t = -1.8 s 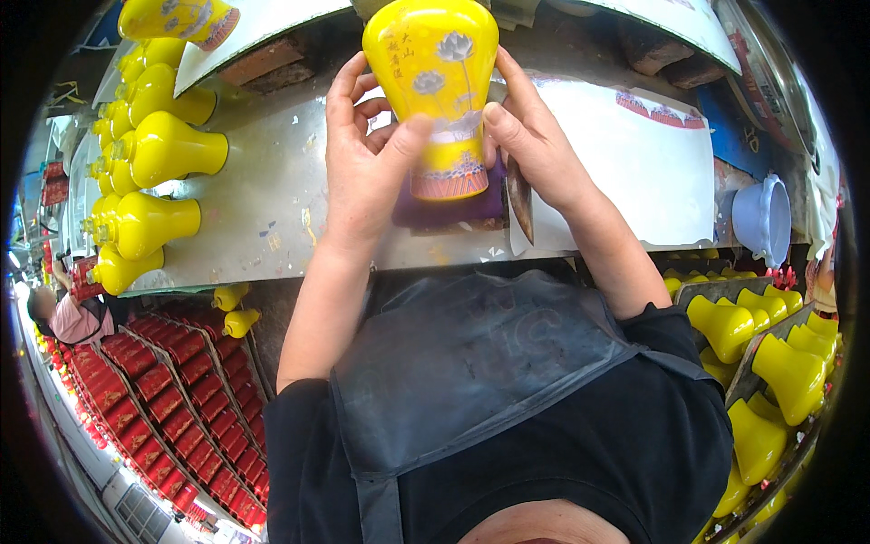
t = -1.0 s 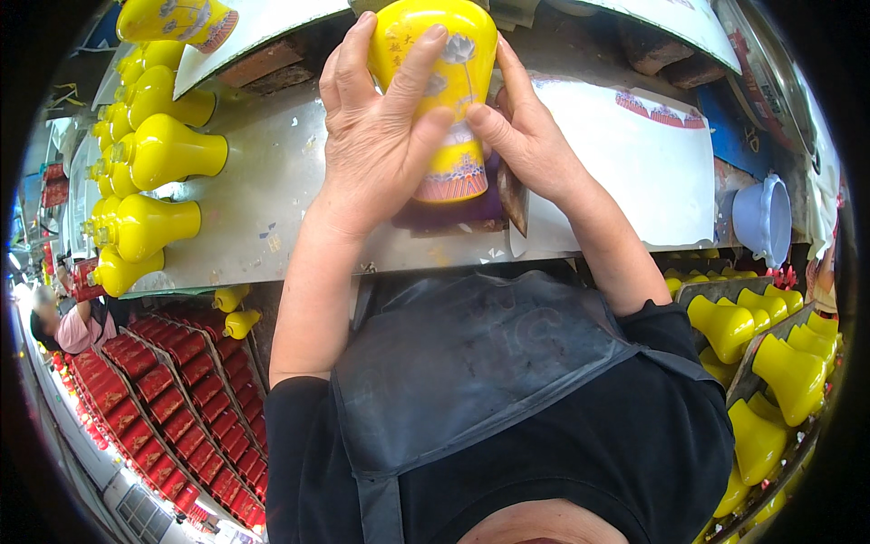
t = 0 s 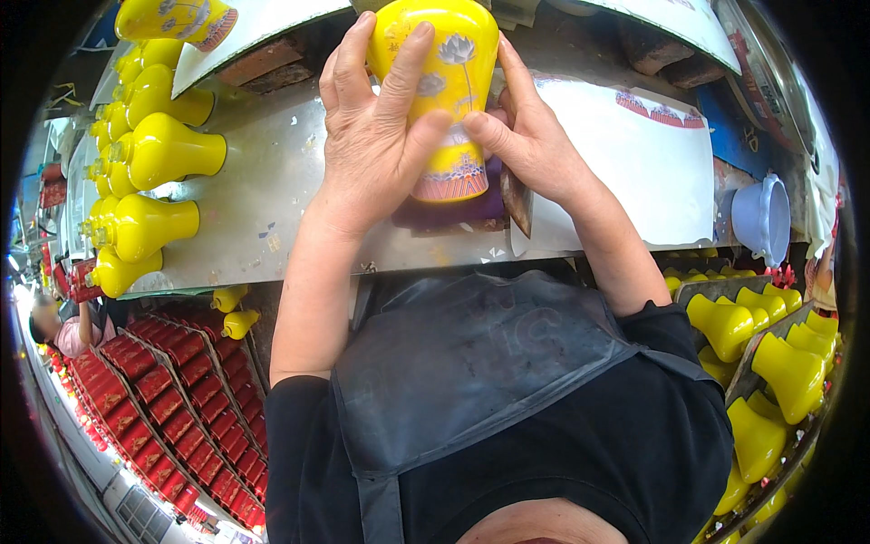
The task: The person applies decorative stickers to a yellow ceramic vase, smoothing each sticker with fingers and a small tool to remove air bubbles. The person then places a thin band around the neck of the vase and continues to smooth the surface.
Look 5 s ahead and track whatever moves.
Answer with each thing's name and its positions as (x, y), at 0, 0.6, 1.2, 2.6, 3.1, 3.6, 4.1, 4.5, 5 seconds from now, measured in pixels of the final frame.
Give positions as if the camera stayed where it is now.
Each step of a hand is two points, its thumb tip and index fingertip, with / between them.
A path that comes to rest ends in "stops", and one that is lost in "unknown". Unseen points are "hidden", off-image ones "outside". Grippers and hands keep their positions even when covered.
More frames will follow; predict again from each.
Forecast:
dark brown flat scraper: (515, 197) (521, 197) (519, 198) (531, 169) (532, 158) (534, 146) (515, 154) stops
left hand: (439, 116)/(438, 36) (413, 104)/(364, 36) (413, 126)/(371, 66) (436, 122)/(362, 50) (443, 124)/(366, 50) (419, 108)/(359, 33) (442, 114)/(421, 25) (436, 108)/(367, 24) (439, 93)/(363, 32)
right hand: (463, 122)/(495, 41) (471, 117)/(494, 46) (469, 122)/(496, 48) (481, 84)/(500, 10) (480, 66)/(484, 11) (494, 52)/(483, 14) (472, 61)/(476, 15) (470, 62)/(475, 11) (469, 65)/(473, 5)

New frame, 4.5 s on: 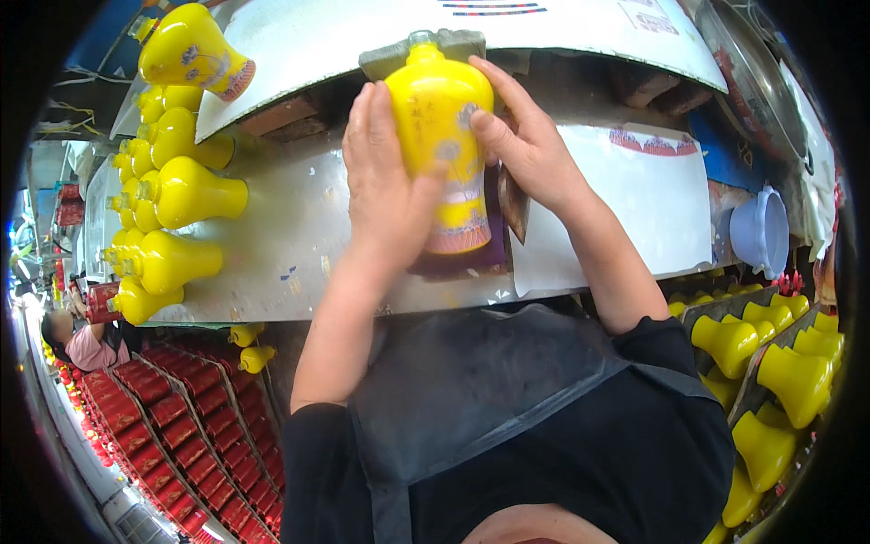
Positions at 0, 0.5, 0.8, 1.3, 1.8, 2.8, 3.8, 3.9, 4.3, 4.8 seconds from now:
dark brown flat scraper: (513, 204) (515, 208) (510, 211) (507, 220) (520, 230) (514, 210) (527, 187) (530, 185) (529, 202) (535, 230)
left hand: (441, 165)/(376, 88) (443, 153)/(372, 93) (441, 145)/(369, 94) (419, 146)/(357, 97) (439, 156)/(361, 95) (439, 171)/(361, 108) (426, 169)/(373, 114) (424, 169)/(371, 115) (460, 158)/(408, 73) (415, 172)/(362, 114)
right hand: (469, 121)/(473, 68) (468, 126)/(470, 63) (468, 126)/(470, 67) (464, 154)/(482, 75) (473, 162)/(490, 81) (466, 133)/(475, 70) (445, 122)/(413, 84) (449, 118)/(420, 77) (469, 129)/(474, 64) (482, 164)/(493, 86)

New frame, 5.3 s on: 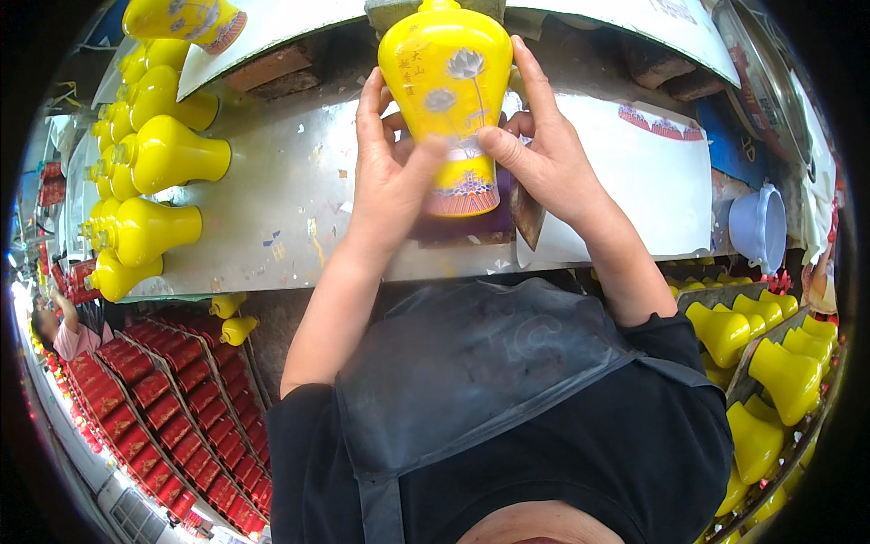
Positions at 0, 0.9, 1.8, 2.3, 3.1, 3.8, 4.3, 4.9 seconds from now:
dark brown flat scraper: (527, 214) (526, 215) (534, 210) (544, 190) (541, 177) (535, 150) (547, 176) (529, 175)
left hand: (442, 136)/(377, 75) (448, 143)/(381, 73) (430, 134)/(380, 72) (425, 130)/(380, 69) (446, 129)/(370, 55) (468, 134)/(428, 48) (419, 97)/(391, 43) (431, 40)/(417, 19)
right hand: (480, 138)/(516, 47) (481, 139)/(519, 50) (492, 126)/(516, 47) (506, 106)/(508, 51) (503, 90)/(510, 25) (466, 80)/(430, 31) (496, 91)/(502, 13) (479, 82)/(491, 20)

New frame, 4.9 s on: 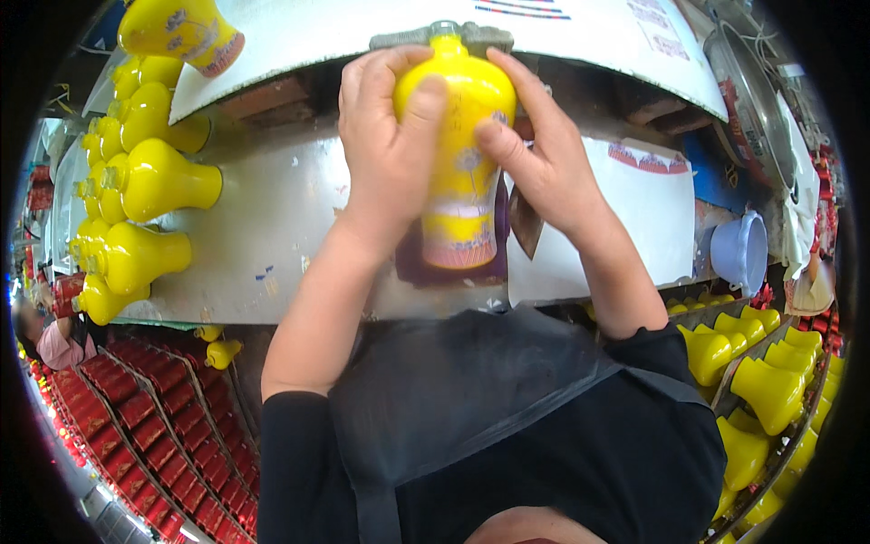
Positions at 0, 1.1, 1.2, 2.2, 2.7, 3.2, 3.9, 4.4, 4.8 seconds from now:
dark brown flat scraper: (525, 223) (525, 234) (529, 235) (522, 236) (523, 236) (530, 220) (531, 210) (489, 98) (441, 182)
left hand: (438, 87)/(422, 60) (432, 182)/(382, 115) (427, 179)/(375, 107) (449, 163)/(443, 87) (458, 165)/(445, 86) (461, 164)/(393, 69) (475, 161)/(401, 72) (475, 158)/(397, 74) (369, 115)/(362, 78)
right hand: (481, 131)/(494, 62) (468, 185)/(506, 72) (474, 181)/(506, 72) (473, 175)/(506, 72) (477, 174)/(507, 75) (482, 148)/(462, 73) (477, 132)/(454, 71) (495, 100)/(474, 61) (473, 216)/(438, 217)

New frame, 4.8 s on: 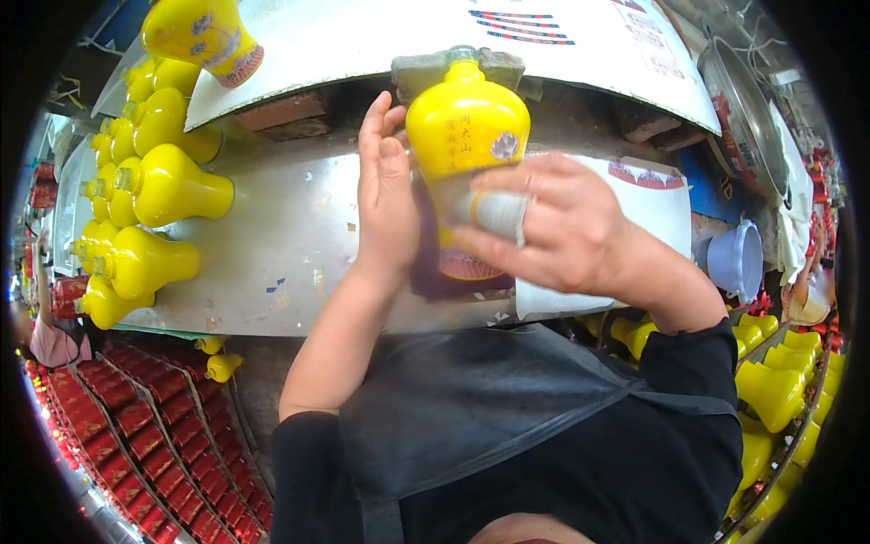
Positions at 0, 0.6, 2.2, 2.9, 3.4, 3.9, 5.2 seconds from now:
dark brown flat scraper: (459, 199) (547, 171) (533, 262) (474, 184) (533, 160) (479, 249) (529, 273)
left hand: (390, 133)/(381, 97) (447, 154)/(401, 107) (480, 200)/(391, 136) (439, 189)/(393, 135) (450, 209)/(390, 143) (459, 262)/(415, 192) (468, 236)/(395, 160)
right hand: (488, 231)/(457, 231) (551, 180)/(549, 151) (503, 193)/(506, 138) (496, 182)/(486, 143) (529, 174)/(548, 139) (507, 255)/(514, 257) (514, 202)/(511, 157)

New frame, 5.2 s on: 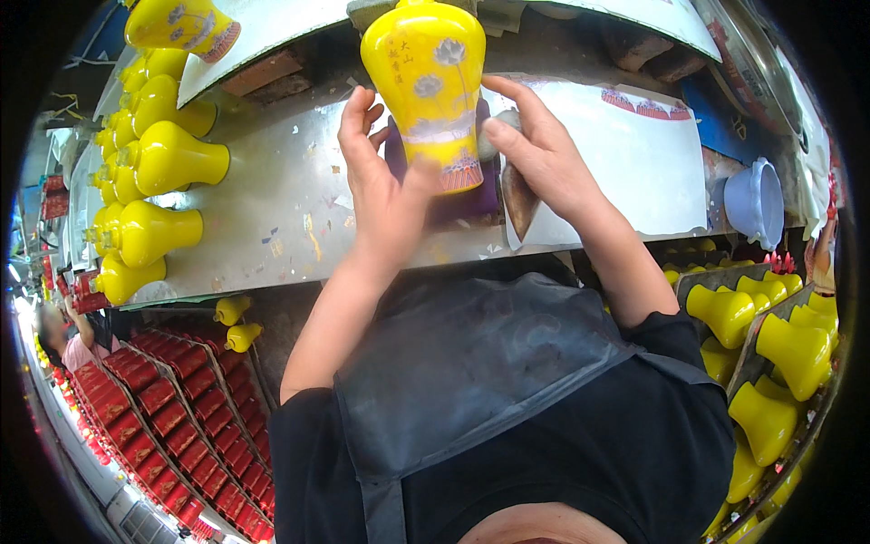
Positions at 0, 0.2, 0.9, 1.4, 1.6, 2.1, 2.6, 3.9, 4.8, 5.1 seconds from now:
dark brown flat scraper: (518, 199) (508, 195) (504, 199) (503, 198) (500, 201) (507, 196) (474, 91) (500, 188) (431, 158) (409, 190)
left hand: (441, 157)/(363, 95) (435, 131)/(368, 79) (431, 132)/(371, 81) (436, 131)/(372, 81) (432, 130)/(372, 82) (436, 132)/(373, 80) (439, 136)/(369, 86) (428, 122)/(373, 84) (401, 124)/(386, 89) (371, 120)/(384, 88)
right hand: (489, 122)/(487, 83) (461, 127)/(477, 76) (448, 132)/(479, 76) (446, 130)/(477, 78) (442, 133)/(478, 78) (459, 122)/(472, 79) (483, 86)/(494, 57) (460, 122)/(493, 74) (463, 184)/(445, 169) (445, 210)/(416, 199)

